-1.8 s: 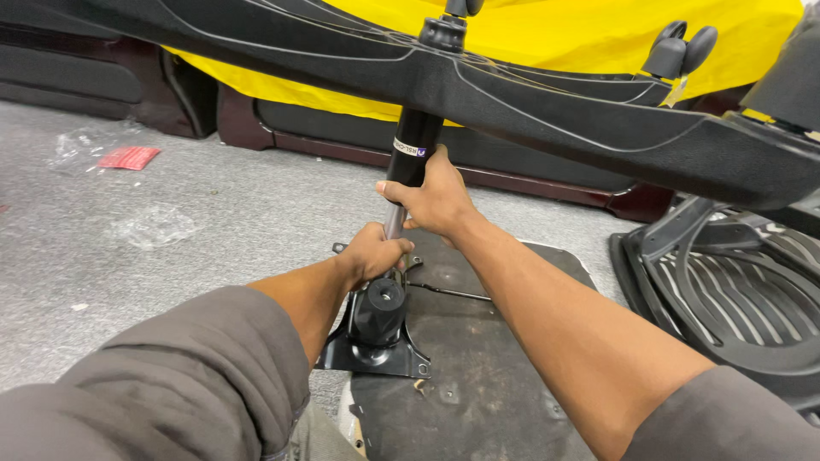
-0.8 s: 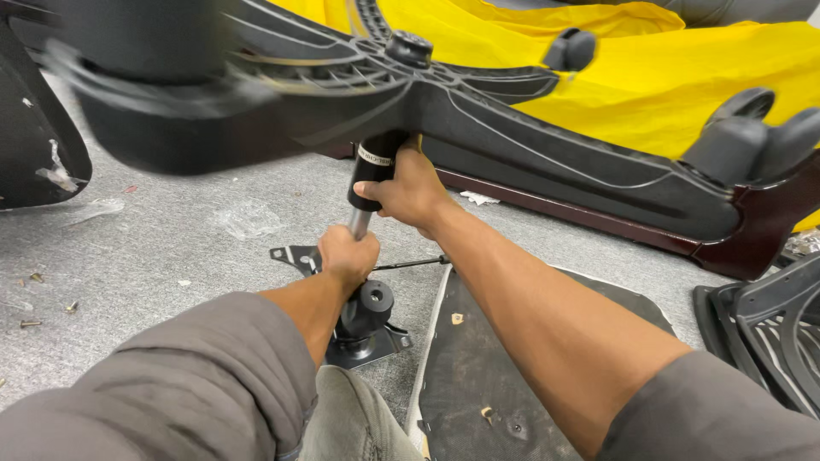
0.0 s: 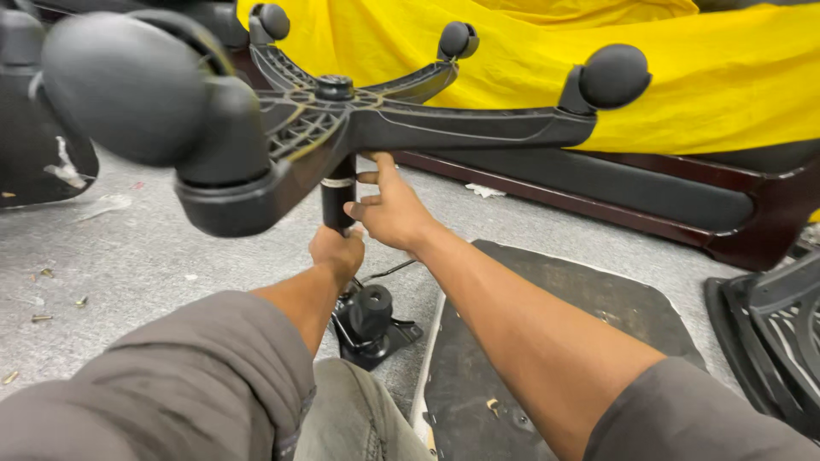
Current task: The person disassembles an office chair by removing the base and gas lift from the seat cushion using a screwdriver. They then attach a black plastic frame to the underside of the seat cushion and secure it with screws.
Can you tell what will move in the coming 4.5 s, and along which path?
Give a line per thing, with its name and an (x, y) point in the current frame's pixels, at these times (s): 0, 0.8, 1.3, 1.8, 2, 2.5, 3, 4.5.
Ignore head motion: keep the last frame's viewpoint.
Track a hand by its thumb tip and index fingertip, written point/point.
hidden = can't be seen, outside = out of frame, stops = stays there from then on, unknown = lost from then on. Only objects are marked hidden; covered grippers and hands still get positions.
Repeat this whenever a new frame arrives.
black wheeled chair base with gas lift: (338, 182) (327, 182) (330, 179) (305, 150) stops
grey seat cushion with black underside: (564, 352) (564, 352) (564, 352) (564, 352) (564, 352) (564, 352) (555, 388) (572, 385)
left hand: (360, 229)/(344, 229) (393, 294)/(320, 262) (391, 318)/(374, 282) (382, 285)/(359, 247) (380, 283)/(362, 252) (466, 319)/(433, 294) (471, 350)/(437, 309) (450, 360)/(422, 349)
right hand: (350, 213)/(369, 156) (458, 293)/(472, 256) (566, 357)/(582, 325) (617, 384)/(638, 356) (618, 386)/(637, 359) (610, 394)/(632, 365) (627, 416)/(661, 391) outside

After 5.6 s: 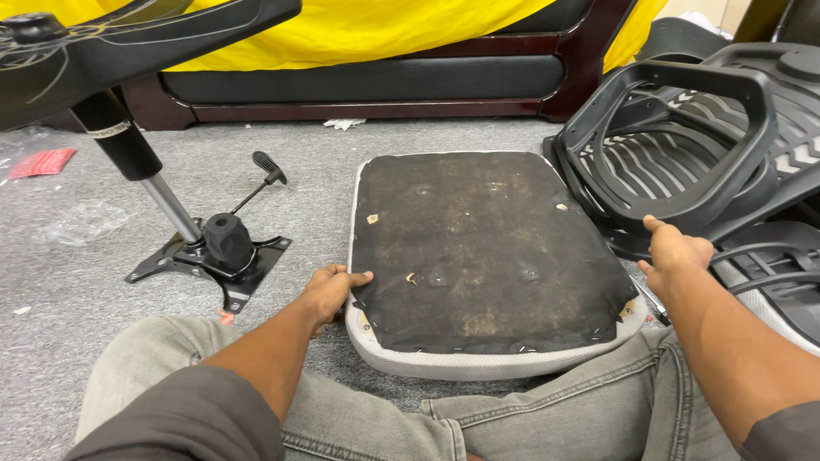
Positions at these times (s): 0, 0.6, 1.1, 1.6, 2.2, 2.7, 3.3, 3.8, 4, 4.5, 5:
grey seat cushion with black underside: (477, 246) (478, 242) (475, 241) (478, 243) (473, 248) (470, 268) stops
black plastic loop armrest frame: (673, 143) (669, 134) (662, 131) (676, 143) (663, 151) (588, 161) (500, 184) (501, 184) (495, 184) (497, 190) (460, 208)
left hand: (369, 277)/(360, 276) (375, 268)/(349, 269) (374, 269)/(348, 270) (383, 270)/(356, 287) (383, 273)/(356, 290) (422, 282)/(390, 231) (382, 227)/(365, 206) (374, 234)/(359, 214) (366, 234)/(354, 213) (366, 232)/(345, 216) (370, 248)/(333, 238)
right hand: (648, 221)/(680, 237) (659, 201)/(694, 197) (657, 175)/(670, 167) (653, 191)/(659, 181) (625, 163)/(627, 169) (490, 186)/(514, 162) (494, 199)/(497, 190) (626, 182)/(696, 166) (629, 173)/(693, 150) (637, 187)/(669, 169) (590, 235)/(603, 220)

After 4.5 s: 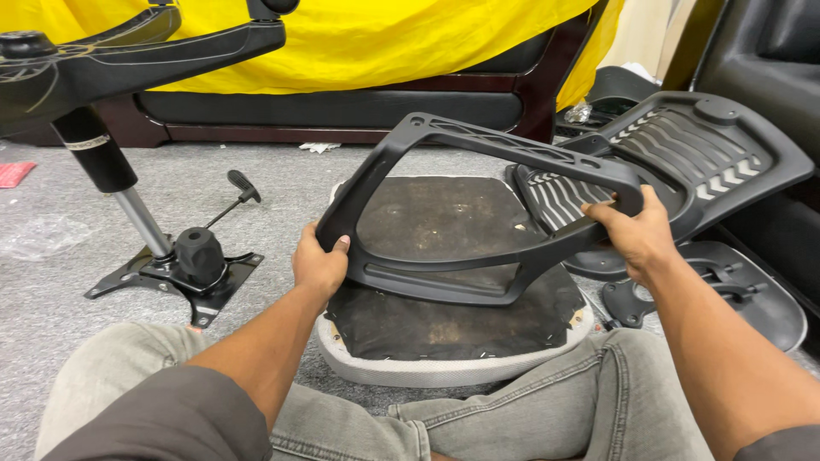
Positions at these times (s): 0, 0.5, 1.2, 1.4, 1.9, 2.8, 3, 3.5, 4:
black plastic loop armrest frame: (468, 207) (435, 222) (364, 236) (356, 241) (332, 233) (317, 230) (323, 237) (313, 254) (299, 251)
left hand: (346, 241)/(326, 226) (349, 257)/(313, 248) (308, 269)/(275, 265) (319, 276)/(285, 276) (308, 263)/(311, 281) (341, 251)/(347, 257) (354, 258)/(356, 261) (375, 280)/(361, 263) (397, 255)/(381, 231)
right hand: (585, 208)/(611, 195) (546, 245)/(557, 233) (401, 282)/(407, 280) (362, 278)/(370, 270) (312, 284)/(327, 265) (349, 339)/(363, 299) (418, 313)/(426, 294) (475, 299)/(481, 288) (499, 280)/(502, 272)

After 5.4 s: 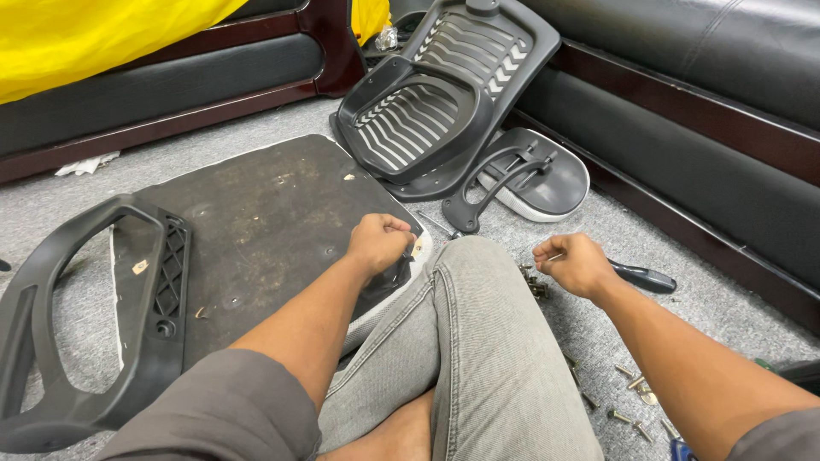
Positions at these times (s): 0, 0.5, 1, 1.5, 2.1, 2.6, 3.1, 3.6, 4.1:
small metal bolt: hidden hidden hidden (521, 238) (457, 204) (405, 196) (368, 203) (306, 212) (254, 239)
left hand: (409, 239)/(407, 233) (417, 254)/(414, 241) (415, 256)/(413, 244) (407, 252)/(405, 243) (348, 245)/(346, 240) (269, 233)/(271, 228) (192, 231)/(198, 226) (147, 260)/(155, 258) (144, 276)/(137, 291)
right hand: (540, 267)/(537, 258) (530, 281)/(531, 269) (532, 263)/(531, 268) (525, 225)/(518, 229) (455, 212)/(457, 203) (408, 195)/(406, 192) (367, 202)/(366, 199) (309, 208)/(308, 210) (253, 240)/(253, 237)

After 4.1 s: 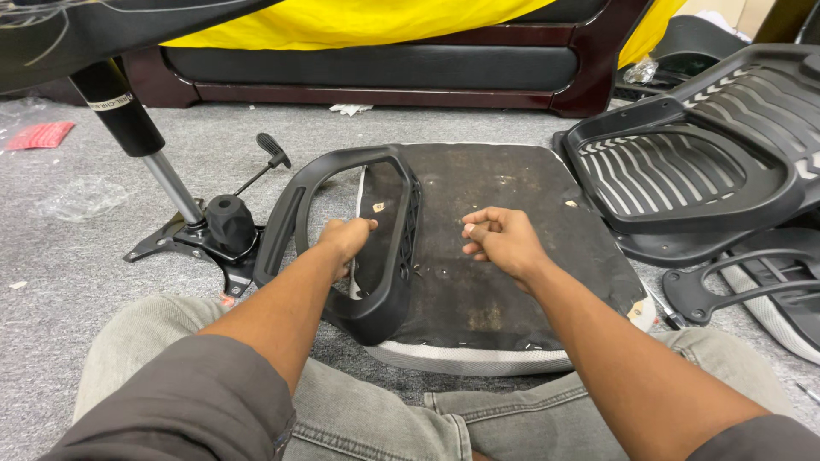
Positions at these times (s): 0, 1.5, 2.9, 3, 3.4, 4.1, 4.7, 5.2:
grey seat cushion with black underside: (489, 237) (515, 218) (489, 231) stops
black plastic loop armrest frame: (340, 239) (363, 243) (370, 247) (371, 247) (372, 250) (388, 258) (386, 255) (387, 248)
small metal bolt: (466, 227) (431, 201) (406, 147) (405, 147) (404, 149) (407, 148) (401, 147) (400, 143)
left hand: (374, 222)/(358, 231) (417, 179)/(410, 197) (426, 190)/(408, 210) (425, 192)/(405, 212) (396, 172)/(409, 185) (394, 184)/(402, 197) (398, 182)/(401, 201) (425, 198)/(406, 201)
right hand: (468, 228)/(464, 224) (411, 210)/(415, 193) (414, 149)/(416, 140) (413, 151)/(413, 141) (394, 163)/(423, 152) (403, 163)/(418, 152) (397, 166)/(412, 153) (394, 161)/(409, 149)

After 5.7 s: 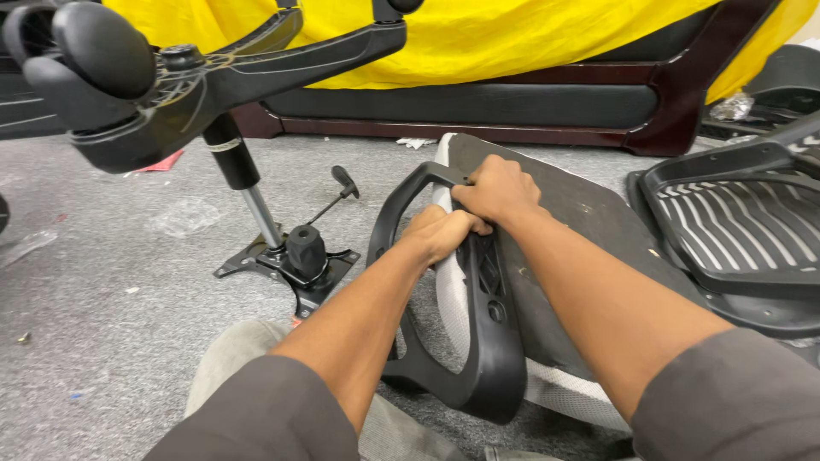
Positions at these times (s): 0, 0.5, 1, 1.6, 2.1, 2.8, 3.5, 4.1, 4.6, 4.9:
black plastic loop armrest frame: (442, 288) (441, 289) (434, 284) (431, 280) (426, 287) (428, 286) (428, 288) stops
black-handled screwdriver: hidden hidden hidden hidden hidden (754, 380) (754, 380) (753, 381) (735, 309) (729, 271)
left hand: (484, 232)/(459, 239) (482, 232)/(455, 241) (478, 230)/(455, 242) (471, 231)/(459, 244) (472, 237)/(460, 248) (470, 237)/(459, 249) (472, 239)/(459, 252) stops
right hand: (455, 195)/(470, 184) (455, 198)/(471, 184) (481, 201)/(489, 189) (555, 239)/(557, 222) (615, 269)/(616, 253) (754, 363)/(750, 342) (780, 395)/(805, 385) (776, 388)/(791, 384) (759, 330)/(772, 322) (733, 278)/(758, 264)

